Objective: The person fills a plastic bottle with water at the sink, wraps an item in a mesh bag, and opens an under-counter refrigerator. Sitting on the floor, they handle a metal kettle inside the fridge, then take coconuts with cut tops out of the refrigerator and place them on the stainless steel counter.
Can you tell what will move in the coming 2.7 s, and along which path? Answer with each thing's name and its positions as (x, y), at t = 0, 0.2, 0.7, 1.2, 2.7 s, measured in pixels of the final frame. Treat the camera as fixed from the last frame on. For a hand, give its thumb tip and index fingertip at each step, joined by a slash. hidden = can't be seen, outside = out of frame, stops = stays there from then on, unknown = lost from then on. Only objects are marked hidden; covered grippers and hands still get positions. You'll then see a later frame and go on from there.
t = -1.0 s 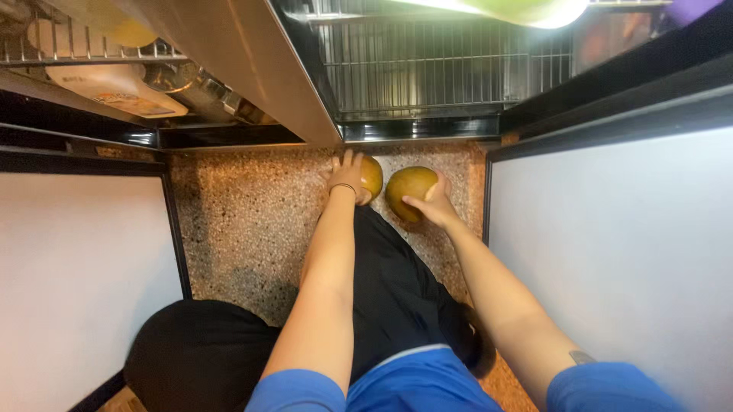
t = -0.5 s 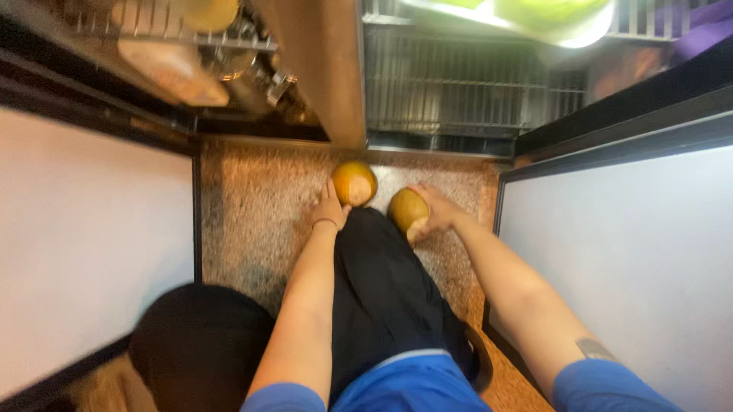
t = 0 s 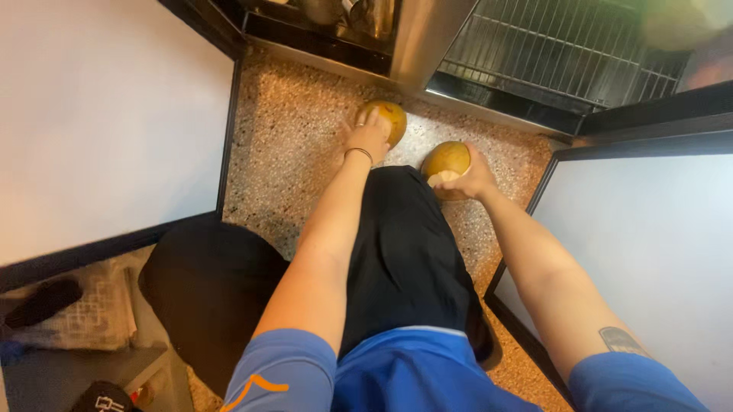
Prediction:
yellow-green coconut with cut top: (383, 124) (376, 122) (372, 125) (388, 122) (387, 184)
yellow-green coconut with cut top: (447, 166) (443, 163) (441, 167) (445, 172) (436, 179)
steel refrigerator door with white lining: (112, 128) (112, 128) (144, 162) (188, 140) (346, 79)
left hand: (385, 146)/(381, 120) (375, 147)/(375, 110) (366, 155)/(367, 115) (413, 139)/(395, 102) (391, 185)/(363, 168)
right hand: (435, 188)/(458, 136) (433, 180)/(459, 136) (432, 186)/(460, 139) (433, 183)/(472, 143) (444, 200)/(437, 151)

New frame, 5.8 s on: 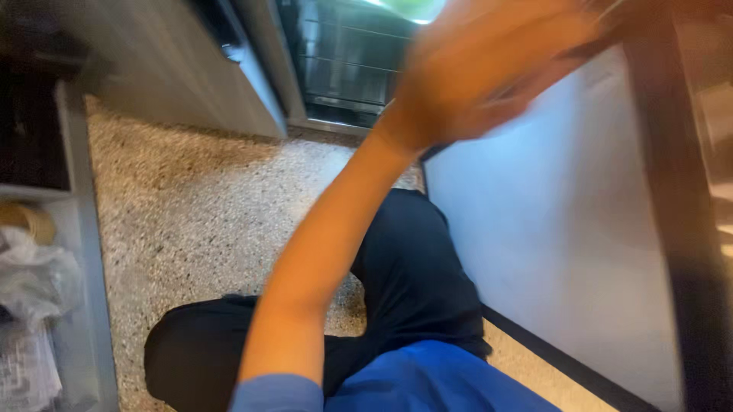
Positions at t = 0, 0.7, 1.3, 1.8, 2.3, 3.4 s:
golden coconut with wide cut top: hidden (454, 32) (423, 42) (368, 85) (365, 145) (347, 172)
brown-spotted green coconut: hidden hidden outside hidden hidden (384, 71)
left hand: (564, 82)/(584, 3) (284, 127)/(245, 104) (337, 189)/(313, 194) (360, 110)/(328, 107) (324, 162)/(351, 145) (304, 187)/(329, 162)
right hand: (466, 188)/(471, 179) (419, 36)/(428, 25) (406, 18)/outside (359, 50)/(368, 42) (384, 20)/(395, 9) (391, 48)/(408, 35)

